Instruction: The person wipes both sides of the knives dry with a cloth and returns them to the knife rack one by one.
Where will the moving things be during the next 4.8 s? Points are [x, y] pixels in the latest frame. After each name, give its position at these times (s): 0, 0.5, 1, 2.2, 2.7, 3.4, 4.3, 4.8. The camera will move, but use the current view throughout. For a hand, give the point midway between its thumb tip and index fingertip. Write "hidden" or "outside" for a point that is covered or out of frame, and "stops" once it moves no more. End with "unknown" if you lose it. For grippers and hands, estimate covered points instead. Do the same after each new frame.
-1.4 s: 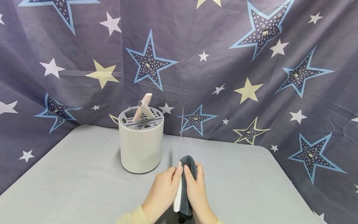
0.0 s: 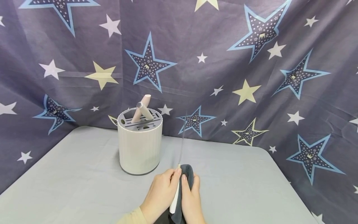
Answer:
white cleaver knife: [180, 159] [179, 158] [183, 159] [180, 147] [177, 143] [172, 140] [165, 121] [151, 103]
dark gray cloth: [182, 192] [182, 192] [185, 189] [206, 182] [220, 185] [219, 193] [216, 196] [214, 198]
left hand: [176, 172] [176, 170] [179, 176] [168, 164] [161, 159] [151, 158] [141, 123] [126, 99]
right hand: [181, 171] [180, 170] [183, 165] [210, 157] [218, 159] [214, 168] [207, 172] [201, 178]

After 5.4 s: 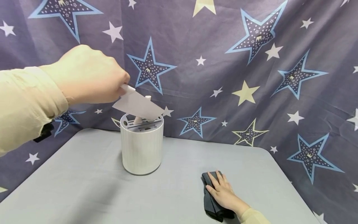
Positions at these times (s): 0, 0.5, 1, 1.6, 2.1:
white cleaver knife: [135, 103] [128, 112] [134, 118] [140, 121] [141, 122]
left hand: [114, 88] [116, 92] [134, 103] [139, 107] [137, 110]

